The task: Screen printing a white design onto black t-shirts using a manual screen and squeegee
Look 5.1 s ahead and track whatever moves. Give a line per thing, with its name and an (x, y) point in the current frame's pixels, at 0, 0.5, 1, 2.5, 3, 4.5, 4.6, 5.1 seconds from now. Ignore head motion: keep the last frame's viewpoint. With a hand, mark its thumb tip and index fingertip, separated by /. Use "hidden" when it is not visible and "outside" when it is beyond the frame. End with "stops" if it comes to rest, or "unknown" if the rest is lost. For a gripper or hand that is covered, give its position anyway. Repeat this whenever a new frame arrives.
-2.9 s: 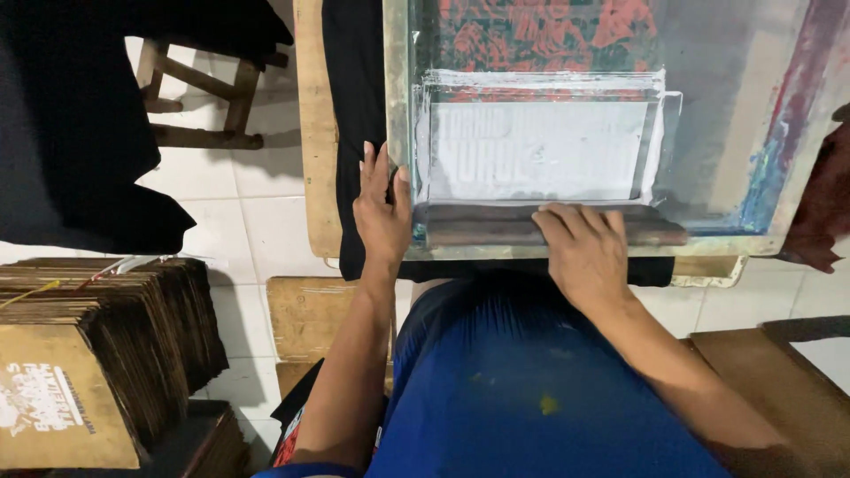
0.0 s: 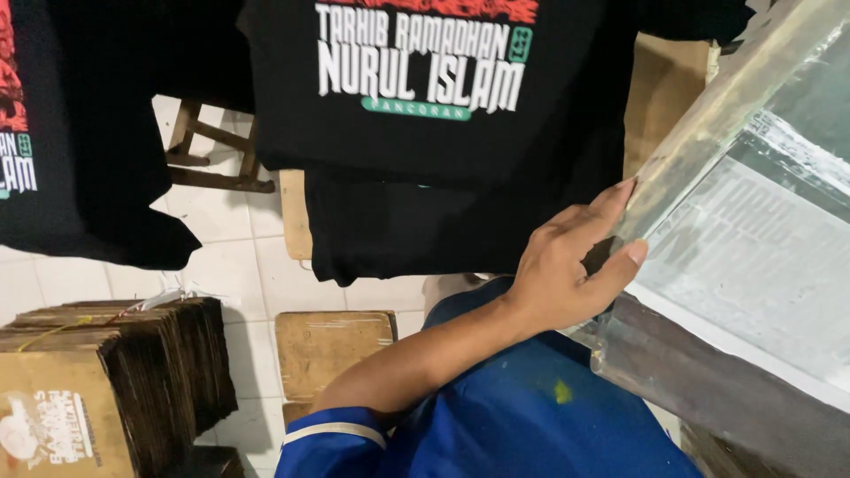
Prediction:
screen printing frame: (757, 226) (639, 178) (528, 101) (502, 111) stops
wooden squeegee: (730, 385) (616, 352) (471, 238) (472, 239) (474, 242) (466, 237) stops
left hand: (645, 250)/(632, 183) (536, 211)/(531, 155) (322, 142)/(325, 118) (320, 162)/(315, 143) (322, 167)/(316, 147) stops

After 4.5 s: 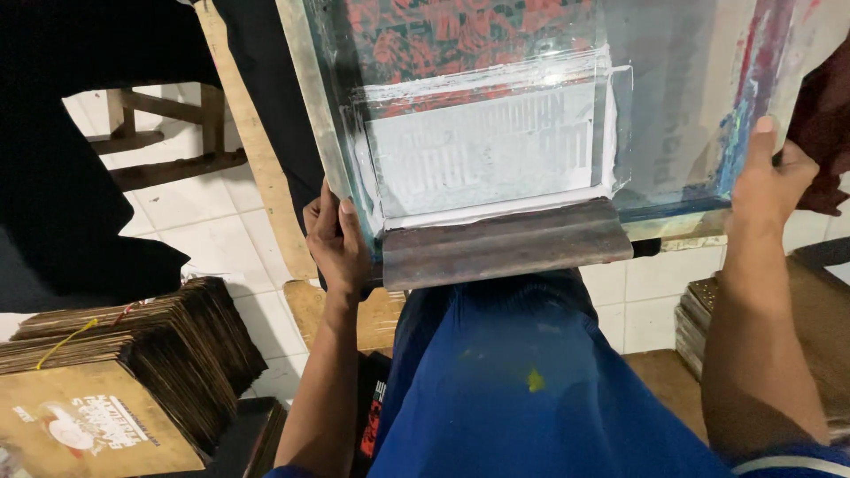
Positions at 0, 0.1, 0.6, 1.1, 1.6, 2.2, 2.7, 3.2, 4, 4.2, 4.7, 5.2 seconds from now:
screen printing frame: (551, 106) (552, 107) (546, 104) (547, 103) (552, 100) (548, 110) (532, 121) (531, 122) (532, 109) (525, 107) (523, 102) (520, 93)
wooden squeegee: (505, 247) (505, 247) (502, 247) (504, 246) (506, 244) (502, 247) (502, 247) (502, 247) (508, 194) (514, 194) (497, 58) (504, 100)
right hand: (769, 121)/(779, 171) (768, 121)/(779, 174) (763, 119)/(771, 170) (764, 118)/(765, 164) (763, 118)/(757, 151) (492, 324)/(489, 311) (465, 276)/(464, 269) (472, 275)/(472, 269) (497, 214)/(490, 189) (502, 214)/(494, 190) (479, 87)/(474, 45) (497, 117)/(473, 98)

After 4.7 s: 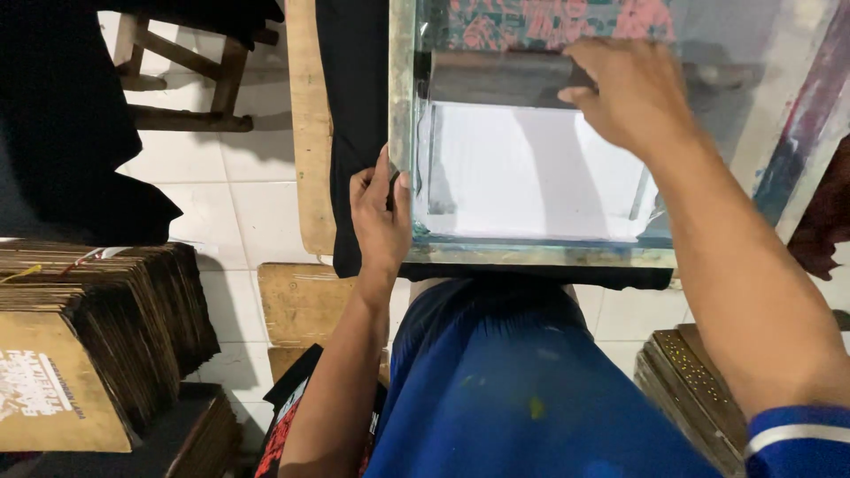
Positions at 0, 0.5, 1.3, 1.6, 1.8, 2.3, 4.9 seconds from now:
screen printing frame: (611, 113) (615, 103) (605, 106) (607, 107) (603, 110) (613, 115) (794, 370)
wooden squeegee: (584, 69) (587, 109) (572, 136) (568, 212) (584, 95) (567, 191) (728, 456)
left hand: (402, 179)/(383, 149) (400, 180)/(382, 148) (399, 173)/(380, 144) (400, 175)/(382, 146) (400, 176)/(380, 147) (400, 174)/(382, 144) (726, 337)/(752, 286)
right hand: (564, 92)/(569, 51) (579, 122)/(564, 98) (561, 151)/(548, 128) (553, 229)/(541, 204) (574, 110)/(563, 85) (555, 205)/(544, 184) unknown

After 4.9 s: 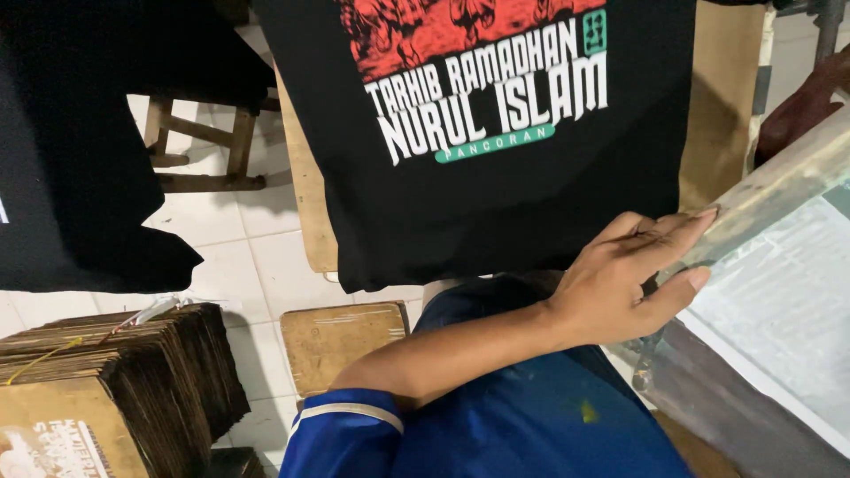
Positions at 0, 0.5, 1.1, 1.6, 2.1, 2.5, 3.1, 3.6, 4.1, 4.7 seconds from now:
screen printing frame: (777, 292) (760, 217) (570, 95) (563, 100) (564, 101) (562, 103) stops
wooden squeegee: (737, 412) (744, 374) (534, 242) stops
left hand: (699, 274)/(707, 211) (637, 234)/(630, 176) (380, 197)/(364, 172) (382, 193)/(366, 169) (380, 197)/(366, 173) stops

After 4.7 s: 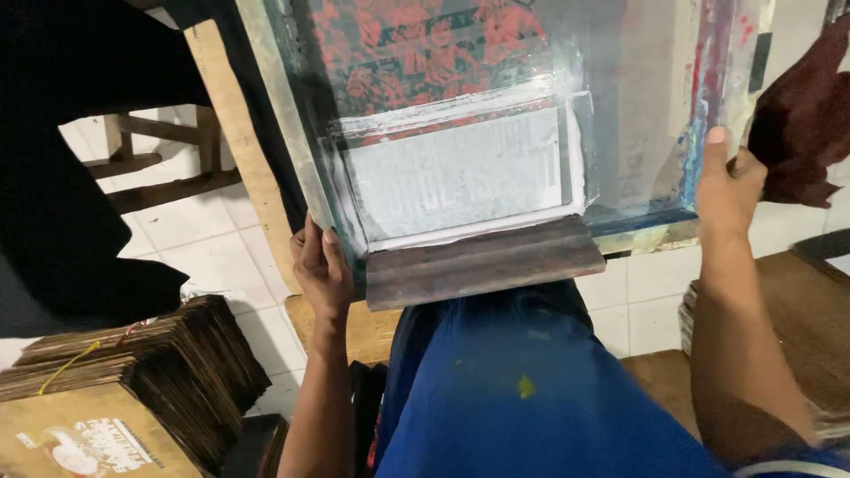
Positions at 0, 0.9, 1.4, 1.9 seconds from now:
right hand: (718, 131)/(723, 175) (719, 130)/(704, 149) (724, 133)/(712, 141) (726, 132)/(715, 142)

